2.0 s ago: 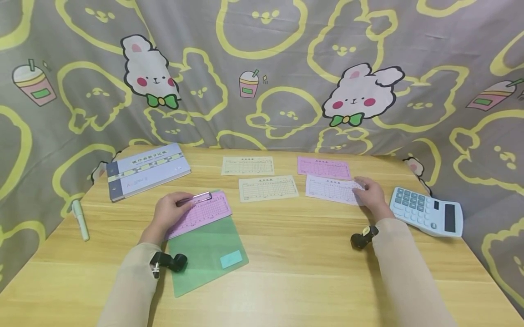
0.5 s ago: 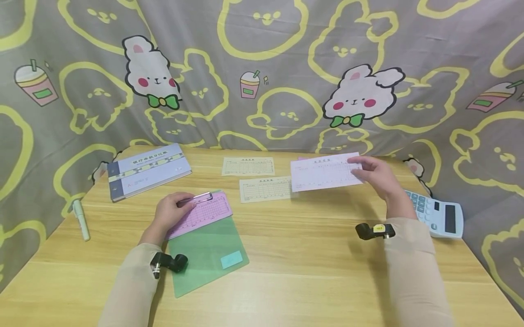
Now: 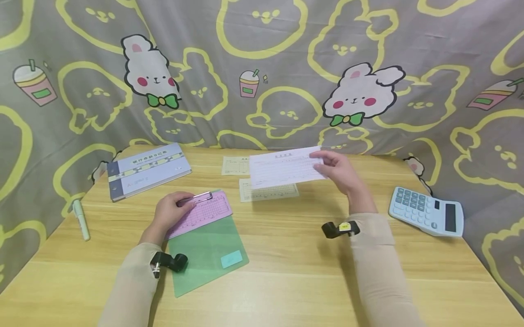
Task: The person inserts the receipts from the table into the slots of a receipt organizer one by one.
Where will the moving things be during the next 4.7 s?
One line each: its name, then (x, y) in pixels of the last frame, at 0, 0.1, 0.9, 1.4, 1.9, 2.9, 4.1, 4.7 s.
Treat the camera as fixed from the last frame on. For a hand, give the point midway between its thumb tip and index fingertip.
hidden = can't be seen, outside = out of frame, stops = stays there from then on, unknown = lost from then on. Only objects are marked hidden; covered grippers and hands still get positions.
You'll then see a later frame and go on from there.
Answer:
white paper receipt: (286, 167) (277, 169) (212, 202) (199, 220) (197, 224) (200, 227) (201, 215) (201, 212)
right hand: (312, 161) (304, 163) (240, 196) (226, 206) (224, 210) (228, 215) (225, 210) (223, 208)

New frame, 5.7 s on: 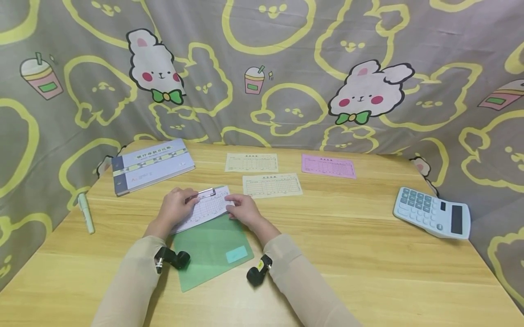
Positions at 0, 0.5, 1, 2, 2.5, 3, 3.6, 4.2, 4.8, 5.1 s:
right hand: (225, 204) (239, 192) (275, 172) (300, 176) (296, 178) stops

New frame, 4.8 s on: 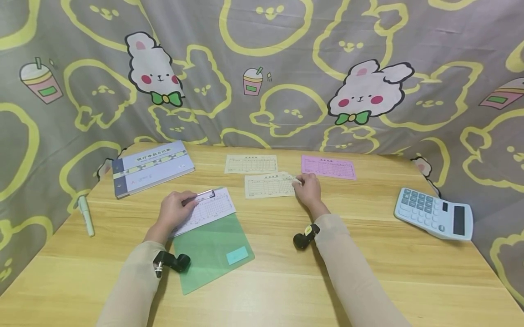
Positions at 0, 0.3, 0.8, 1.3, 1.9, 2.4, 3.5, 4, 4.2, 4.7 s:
pale yellow paper receipt: (272, 185) (273, 185) (275, 185) (274, 190) (243, 181) (208, 211) (204, 226) (207, 225) (207, 227) (204, 223)
right hand: (296, 181) (296, 179) (298, 182) (298, 187) (272, 180) (237, 201) (231, 209) stops

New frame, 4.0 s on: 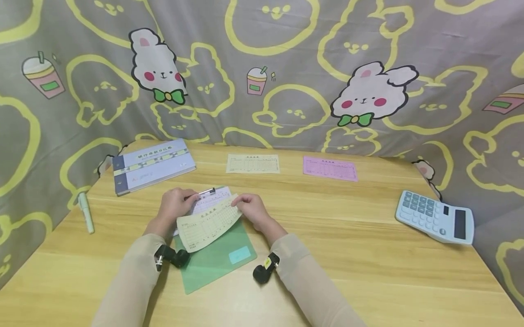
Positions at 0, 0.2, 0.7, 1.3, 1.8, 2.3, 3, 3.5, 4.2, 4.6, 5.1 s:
pale yellow paper receipt: (209, 224) (209, 227) (206, 222) (206, 219) (205, 216) (205, 211) stops

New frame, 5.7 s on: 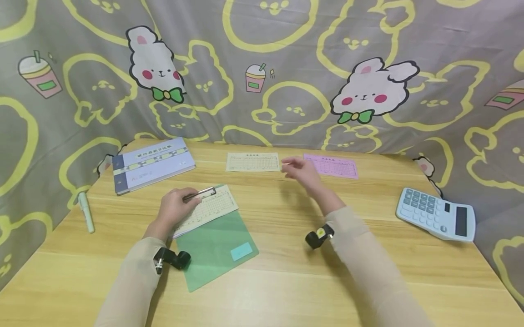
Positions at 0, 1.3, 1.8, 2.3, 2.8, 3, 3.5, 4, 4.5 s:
pink paper receipt: (333, 166) (333, 166) (333, 166) (330, 166) (331, 167) (330, 167) (330, 173) (329, 174) (326, 174)
right hand: (283, 165) (364, 169) (359, 171) (351, 175) (352, 173) (351, 175) (354, 172) (354, 169) (351, 173)

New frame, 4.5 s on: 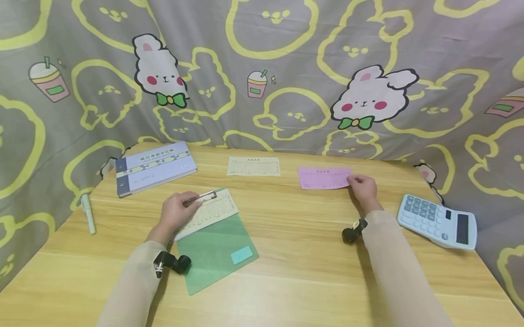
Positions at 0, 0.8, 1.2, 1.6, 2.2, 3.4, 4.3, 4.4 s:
pink paper receipt: (325, 178) (322, 191) (319, 195) (312, 192) (292, 185) (242, 185) (233, 219) (232, 217)
right hand: (351, 178) (351, 182) (348, 189) (342, 189) (323, 179) (255, 180) (258, 210) (256, 209)

